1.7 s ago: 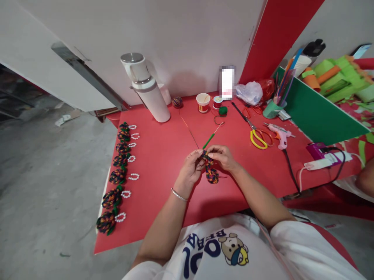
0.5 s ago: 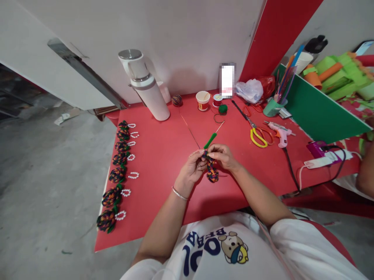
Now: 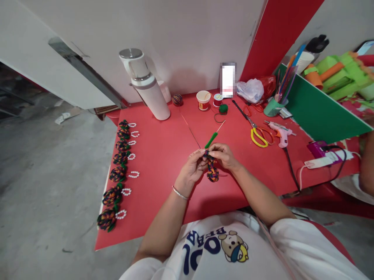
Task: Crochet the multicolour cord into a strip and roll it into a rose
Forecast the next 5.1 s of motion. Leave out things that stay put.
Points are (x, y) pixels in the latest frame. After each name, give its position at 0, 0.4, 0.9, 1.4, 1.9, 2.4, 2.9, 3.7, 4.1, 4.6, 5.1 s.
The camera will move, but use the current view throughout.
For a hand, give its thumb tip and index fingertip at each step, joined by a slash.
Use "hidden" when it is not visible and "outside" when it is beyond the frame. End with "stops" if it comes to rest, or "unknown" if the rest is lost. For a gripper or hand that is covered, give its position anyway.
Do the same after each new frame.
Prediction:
green-handled crochet hook: (211, 140) (211, 139) (225, 147) (245, 161) (257, 153) (259, 158) (242, 184) (245, 174) (260, 162) (243, 170) (239, 181)
multicolour crocheted strip: (212, 170) (212, 170) (213, 172) (217, 174) (220, 179) (220, 179) (220, 176) (217, 174) (218, 177) (214, 178) (218, 178)
left hand: (206, 151)/(203, 156) (206, 151)/(204, 156) (213, 154)/(209, 157) (222, 163)/(216, 144) (226, 167)/(221, 150) (225, 167)/(217, 148) (221, 163)/(214, 143) (218, 166)/(214, 141) (217, 168)/(221, 149) (224, 165)/(220, 149) (229, 163)/(223, 145)
right hand: (209, 153)/(209, 154) (209, 151)/(209, 154) (211, 151)/(210, 153) (226, 159)/(221, 157) (239, 156)/(233, 158) (238, 159)/(231, 160) (224, 175)/(220, 170) (226, 170)/(220, 171) (237, 167)/(232, 167) (225, 168)/(219, 165) (227, 169)/(224, 166)

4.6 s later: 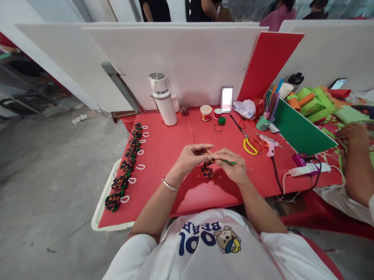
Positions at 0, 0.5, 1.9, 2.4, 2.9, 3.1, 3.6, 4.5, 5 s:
green-handled crochet hook: (229, 163) (225, 171) (243, 164) (244, 160) (235, 162) (238, 160) (239, 160) (241, 152) (228, 168)
left hand: (214, 158)/(214, 147) (218, 155)/(216, 145) (214, 160)/(215, 149) (212, 162)/(216, 152) (221, 160)/(220, 149) (224, 159)/(222, 150) (221, 158)/(218, 150) (217, 157)/(214, 149) (215, 157)/(215, 148)
right hand: (216, 161)/(211, 158) (217, 163)/(214, 158) (226, 165)/(223, 163) (228, 163)/(225, 161) (224, 160)/(221, 157) (227, 156)/(224, 154) (229, 155)/(223, 155) (229, 154)/(224, 155) (219, 165)/(216, 161)

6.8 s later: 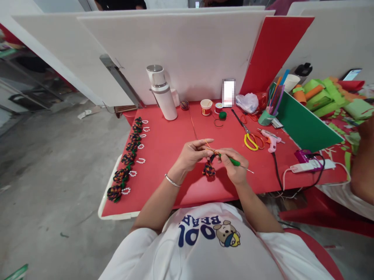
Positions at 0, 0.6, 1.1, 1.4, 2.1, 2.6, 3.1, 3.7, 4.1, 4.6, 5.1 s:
green-handled crochet hook: (233, 162) (229, 165) (233, 162) (238, 163) (228, 162) (239, 160) (244, 156) (235, 164) (241, 152) (231, 164) (241, 163)
left hand: (214, 153)/(214, 141) (214, 151)/(213, 138) (212, 152)/(213, 140) (211, 154)/(213, 142) (218, 149)/(214, 135) (213, 153)/(214, 142) (214, 157)/(217, 149) (218, 153)/(217, 143) (216, 154)/(215, 148) (216, 149)/(214, 141) (216, 156)/(217, 149)
right hand: (222, 156)/(217, 153) (217, 159)/(213, 156) (222, 163)/(219, 158) (223, 165)/(220, 163) (218, 156)/(217, 151) (224, 158)/(222, 154) (232, 160)/(228, 157) (224, 157)/(220, 151) (230, 153)/(225, 154) (220, 159)/(215, 155) (226, 160)/(220, 159)

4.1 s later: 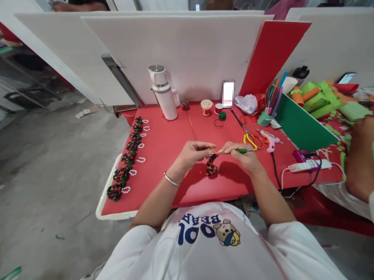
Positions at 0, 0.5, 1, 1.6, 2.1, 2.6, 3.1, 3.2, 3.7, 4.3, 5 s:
green-handled crochet hook: (241, 151) (231, 163) (240, 161) (245, 153) (244, 158) (242, 161) (245, 157) (248, 156) (256, 156) (256, 153) (245, 158)
multicolour crocheted strip: (212, 165) (213, 161) (214, 162) (213, 169) (220, 164) stops
left hand: (216, 153)/(215, 147) (216, 148)/(214, 141) (216, 155)/(217, 148) (218, 156)/(221, 151) (224, 152)/(225, 145) (230, 148)/(227, 139) (228, 150)/(227, 141) (227, 151)/(227, 141) (227, 152)/(228, 144) (226, 151)/(228, 142) (226, 150)/(226, 139)
right hand: (230, 152)/(225, 153) (221, 158)/(215, 154) (226, 159)/(221, 157) (234, 151)/(228, 153) (232, 156)/(228, 153) (231, 156)/(229, 150) (232, 157)/(230, 150) (234, 157)/(231, 150) (240, 159)/(237, 153) (243, 155)/(238, 152) (233, 157)/(230, 152)

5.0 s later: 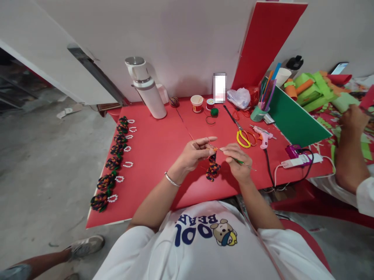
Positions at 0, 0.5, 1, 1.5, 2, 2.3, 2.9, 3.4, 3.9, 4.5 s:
green-handled crochet hook: (237, 160) (249, 156) (229, 163) (242, 152) (236, 161) (227, 170) (243, 160) (234, 162) (225, 168) (238, 165)
left hand: (217, 153)/(217, 139) (216, 159)/(219, 149) (222, 152)/(216, 137) (215, 154)/(216, 144) (210, 149)/(212, 142) (215, 148)/(211, 138) (212, 156)/(213, 149) (217, 151)/(216, 141) (219, 150)/(217, 140) (214, 154)/(214, 143)
right hand: (224, 159)/(221, 154) (234, 161)/(230, 158) (220, 157)/(217, 151) (231, 154)/(225, 154) (223, 159)/(216, 157) (216, 162)/(211, 156) (230, 159)/(223, 160) (225, 159)/(218, 155) (217, 162)/(214, 156) (223, 165)/(220, 157)

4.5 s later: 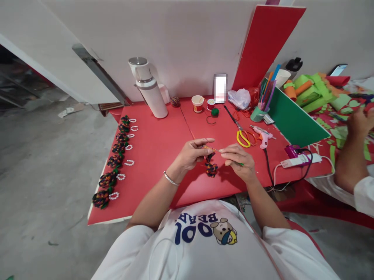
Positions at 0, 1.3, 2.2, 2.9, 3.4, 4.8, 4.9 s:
green-handled crochet hook: (238, 163) (231, 164) (245, 155) (232, 160) (237, 151) (242, 152) (237, 152)
right hand: (224, 163)/(220, 155) (219, 159)/(217, 153) (234, 159)/(226, 156) (220, 156)/(216, 151) (230, 151)/(222, 151) stops

